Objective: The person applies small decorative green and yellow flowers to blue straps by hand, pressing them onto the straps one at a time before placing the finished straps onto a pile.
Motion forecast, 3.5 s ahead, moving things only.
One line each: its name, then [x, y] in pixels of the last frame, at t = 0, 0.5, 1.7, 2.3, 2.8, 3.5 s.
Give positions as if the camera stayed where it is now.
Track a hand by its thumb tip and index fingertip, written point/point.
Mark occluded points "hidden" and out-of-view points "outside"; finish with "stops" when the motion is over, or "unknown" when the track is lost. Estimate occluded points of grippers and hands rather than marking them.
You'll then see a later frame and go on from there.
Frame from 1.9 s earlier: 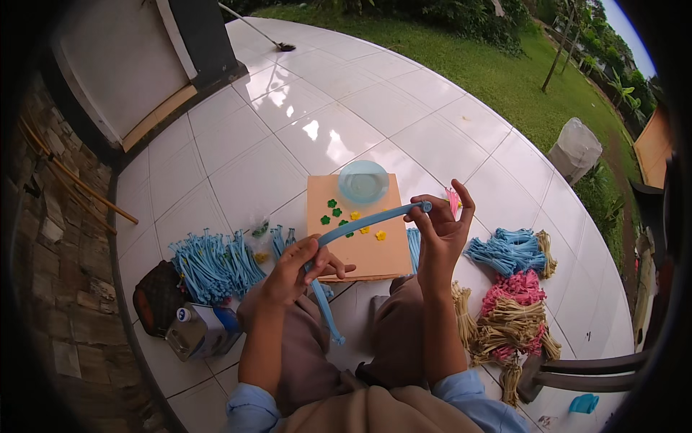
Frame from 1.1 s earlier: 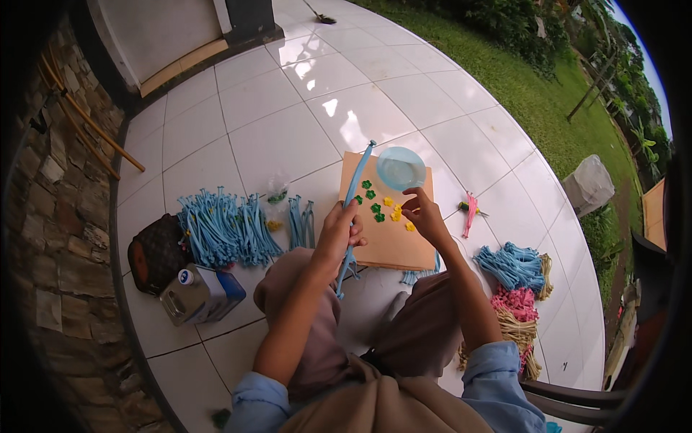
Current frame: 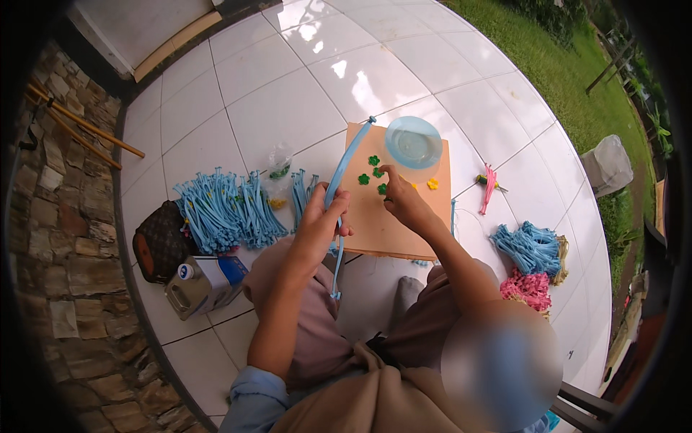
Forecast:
light blue sandal strap: [331, 200] [338, 211] [357, 200] [363, 201] stops
green flower ornament: [385, 207] [383, 217] [410, 177] [389, 183] [381, 184] [375, 184]
left hand: [349, 193]/[345, 197] [375, 209]/[354, 201] [356, 193]/[368, 211] [364, 199]/[361, 205] [363, 198]/[359, 201] [359, 195]/[356, 202]
right hand: [387, 198]/[382, 168] [378, 233]/[396, 168] [413, 185]/[434, 167] [395, 190]/[416, 178] [389, 190]/[418, 179] [397, 175]/[430, 161]

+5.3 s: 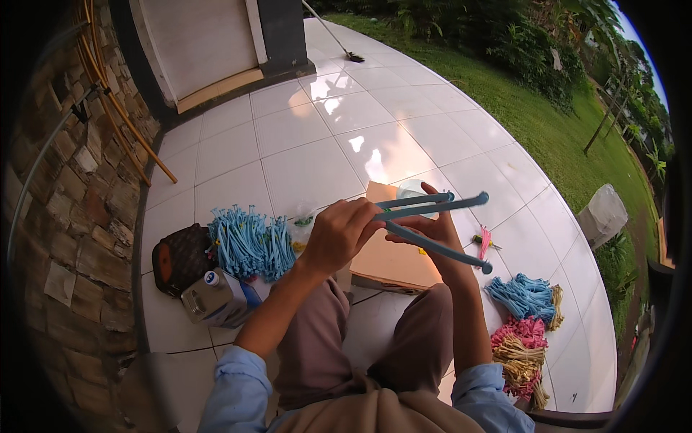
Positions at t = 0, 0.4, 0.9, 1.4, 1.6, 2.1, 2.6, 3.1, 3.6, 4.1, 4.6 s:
light blue sandal strap: [387, 214] [377, 264] [384, 277] [381, 250] [383, 240] [383, 236] [380, 239] [379, 239] [386, 239] stops
yellow flower ornament: hidden hidden [424, 249] [424, 249] [424, 249] [425, 238] [410, 249] [418, 233] [403, 234] stops
left hand: [380, 221]/[380, 210] [380, 267]/[371, 267] [377, 281]/[377, 273] [391, 251]/[378, 253] [392, 242]/[380, 247] [397, 246]/[382, 249] [402, 247]/[379, 246] [390, 237]/[382, 241] [393, 245]/[384, 241] stops
right hand: [403, 230]/[420, 188] [423, 271]/[423, 254] [441, 248]/[468, 221] [436, 241]/[452, 215] [424, 257]/[431, 230] [425, 249]/[436, 220] [416, 261]/[420, 240] [421, 237]/[449, 219] [408, 234]/[430, 223] [407, 235]/[431, 225] [404, 232]/[434, 213]

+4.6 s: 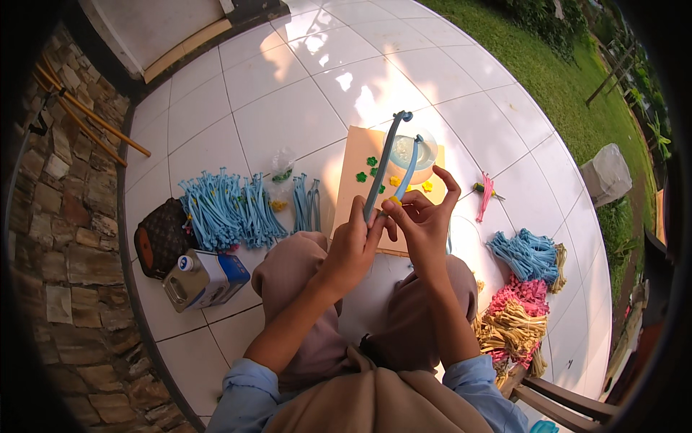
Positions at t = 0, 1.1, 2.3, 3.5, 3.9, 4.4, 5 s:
light blue sandal strap: [374, 206] [326, 170] [246, 196] hidden hidden hidden hidden
light blue sandal strap: hidden hidden hidden [270, 160] [324, 166] [346, 183] [381, 223]
yellow flower ornament: [394, 200] [331, 177] [244, 199] hidden hidden hidden hidden
left hand: [383, 218]/[370, 213] [267, 188]/[235, 155] [256, 212]/[256, 204] [281, 158]/[279, 121] [322, 163]/[332, 171] [337, 176]/[349, 209] [371, 224]/[372, 242]
right hand: [390, 200]/[430, 172] [380, 178]/[393, 174] [300, 214]/[309, 200] [291, 144]/[292, 97] [450, 160]/[459, 121] [417, 212]/[426, 179] [455, 174]/[502, 143]

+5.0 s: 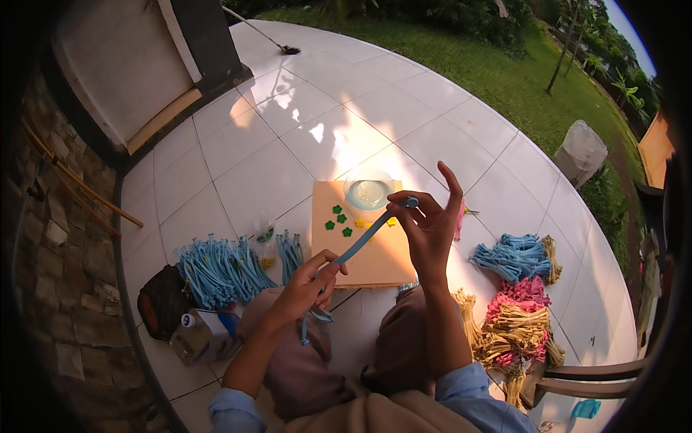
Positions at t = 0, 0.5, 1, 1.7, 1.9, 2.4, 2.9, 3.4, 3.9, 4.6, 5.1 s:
light blue sandal strap: [339, 261] [299, 242] [292, 240] [296, 243] [298, 242] [312, 233] [322, 227] stops
green flower ornament: [347, 232] [347, 232] [347, 232] [332, 244] [333, 242] [348, 217] [330, 218] stops
left hand: [334, 263]/[339, 279] [298, 229]/[310, 242] [289, 231]/[299, 240] [323, 239]/[306, 245] [323, 240]/[306, 248] [307, 226]/[321, 246] [312, 231]/[332, 236] [315, 231]/[334, 235] [326, 230]/[340, 239] [313, 228]/[329, 248] [316, 229]/[333, 245]
right hand: [394, 207]/[433, 168] [382, 253]/[380, 227] [354, 235]/[343, 212] [333, 253]/[322, 218] [338, 253]/[327, 228] [345, 221]/[366, 193] [331, 221]/[354, 199] [324, 221]/[356, 185] [328, 218]/[361, 192] [335, 217]/[358, 181] [331, 217]/[354, 184]

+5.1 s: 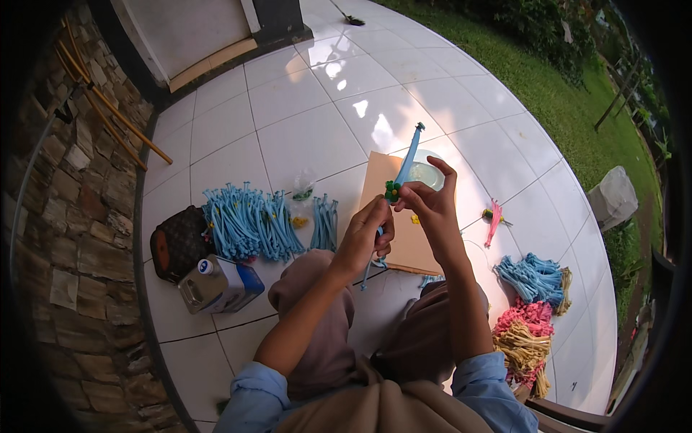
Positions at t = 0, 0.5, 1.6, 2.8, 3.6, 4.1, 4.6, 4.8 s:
light blue sandal strap: [390, 200] [393, 203] [346, 212] [370, 210] [367, 206] [360, 206] [376, 203] [376, 208]
yellow flower ornament: [415, 220] [415, 220] [415, 220] [415, 220] [402, 213] [387, 223] [408, 201] [412, 200]
left hand: [383, 197]/[394, 218] [390, 206]/[399, 224] [342, 220]/[358, 177] [379, 207]/[374, 212] [384, 205]/[384, 208] [388, 208]/[381, 206] [387, 209]/[391, 210] [385, 209]/[386, 206]
right hand: [401, 188]/[426, 162] [402, 187]/[432, 158] [373, 220]/[378, 169] [421, 216]/[429, 201] [407, 215]/[418, 192] [397, 225]/[411, 188] [416, 199]/[445, 178] [426, 197]/[448, 180]

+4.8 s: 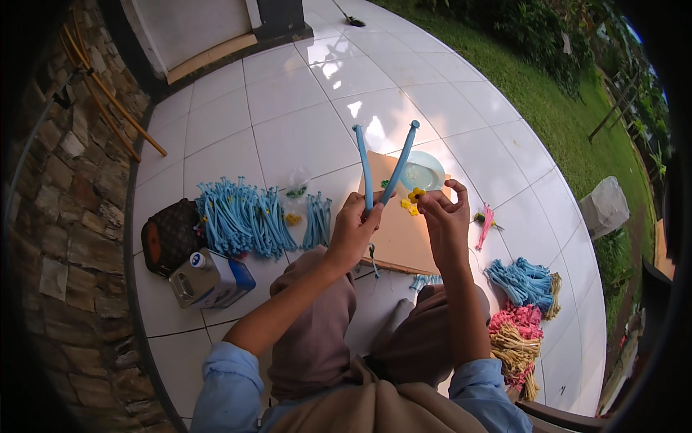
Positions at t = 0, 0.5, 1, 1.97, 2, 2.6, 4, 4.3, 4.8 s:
light blue sandal strap: [374, 206] [376, 209] [377, 213] [388, 206] [387, 206] [327, 189] [260, 215] [272, 216] hidden
yellow flower ornament: [416, 195] [404, 192] [403, 194] [407, 202] [406, 203] [341, 173] [260, 207] [276, 213] hidden
left hand: [384, 207]/[384, 204] [388, 204]/[371, 208] [392, 206]/[375, 212] [396, 204]/[378, 215] [396, 204]/[378, 215] [327, 213]/[310, 183] [259, 222]/[253, 210] [262, 214]/[261, 206] [358, 180]/[359, 171]
right hand: [424, 196]/[446, 181] [411, 194]/[433, 183] [410, 195]/[434, 184] [410, 186]/[446, 165] [411, 185]/[445, 164] [364, 151]/[403, 123] [270, 226]/[272, 201] [284, 219]/[284, 196] [384, 176]/[380, 167]

